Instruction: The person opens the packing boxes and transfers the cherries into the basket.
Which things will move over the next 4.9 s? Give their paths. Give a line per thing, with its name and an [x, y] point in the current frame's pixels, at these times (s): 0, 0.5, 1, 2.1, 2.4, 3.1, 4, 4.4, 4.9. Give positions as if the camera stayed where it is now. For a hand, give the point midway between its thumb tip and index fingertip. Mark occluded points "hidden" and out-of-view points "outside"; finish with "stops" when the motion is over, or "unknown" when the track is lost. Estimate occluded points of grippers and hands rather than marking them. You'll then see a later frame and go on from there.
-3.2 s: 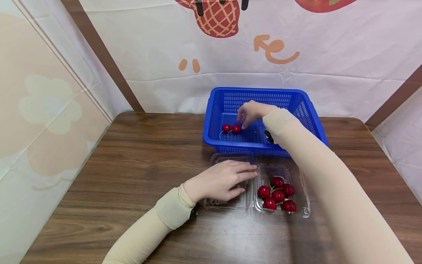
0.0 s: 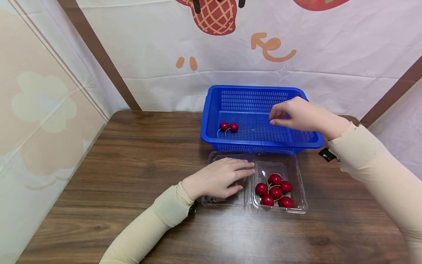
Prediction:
right hand: [263, 123] [270, 131] [270, 143] [267, 167] [266, 171] [266, 176] [263, 179] stops

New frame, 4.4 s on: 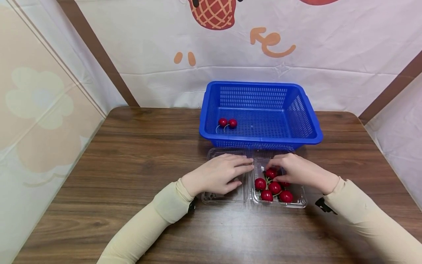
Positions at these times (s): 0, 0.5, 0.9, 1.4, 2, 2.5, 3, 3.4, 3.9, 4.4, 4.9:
red cherry: [272, 173] [272, 172] [271, 172] [273, 168] [280, 161] [282, 156] [283, 152] [284, 148] [285, 140] [283, 129] [280, 121]
right hand: [261, 175] [261, 175] [261, 173] [262, 170] [268, 163] [271, 158] [273, 154] [273, 150] [273, 142] [272, 132] [270, 124]

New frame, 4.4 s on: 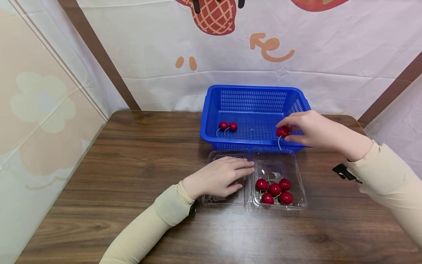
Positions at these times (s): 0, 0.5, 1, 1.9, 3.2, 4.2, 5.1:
red cherry: [283, 131] [280, 124] [277, 119] [265, 110] [255, 110] [249, 111] [246, 115]
right hand: [272, 135] [270, 127] [266, 122] [254, 113] [245, 113] [239, 114] [236, 117]

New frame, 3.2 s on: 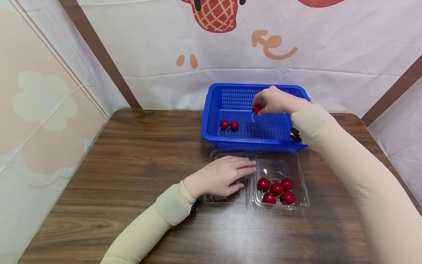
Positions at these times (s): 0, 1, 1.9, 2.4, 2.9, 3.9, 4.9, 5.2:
red cherry: [257, 109] [250, 109] [247, 114] [246, 116] [245, 119] [244, 123] stops
right hand: [247, 111] [241, 112] [238, 115] [236, 117] [236, 120] [235, 124] stops

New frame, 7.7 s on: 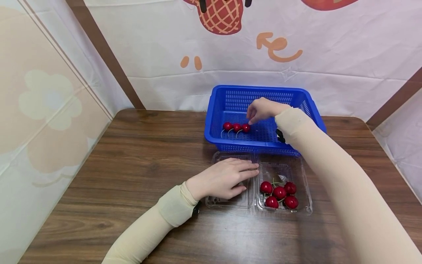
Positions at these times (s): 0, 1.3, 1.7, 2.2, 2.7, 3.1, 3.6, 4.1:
right hand: [240, 122] [253, 114] [262, 117] [268, 121] [275, 127] [278, 132] [285, 137] [285, 149]

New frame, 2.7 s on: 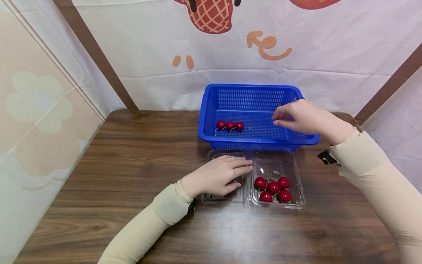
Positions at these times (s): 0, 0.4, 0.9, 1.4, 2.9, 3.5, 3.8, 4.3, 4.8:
right hand: [266, 124] [269, 129] [276, 134] [276, 145] [253, 170] [252, 179] [251, 182] [250, 185] [248, 184]

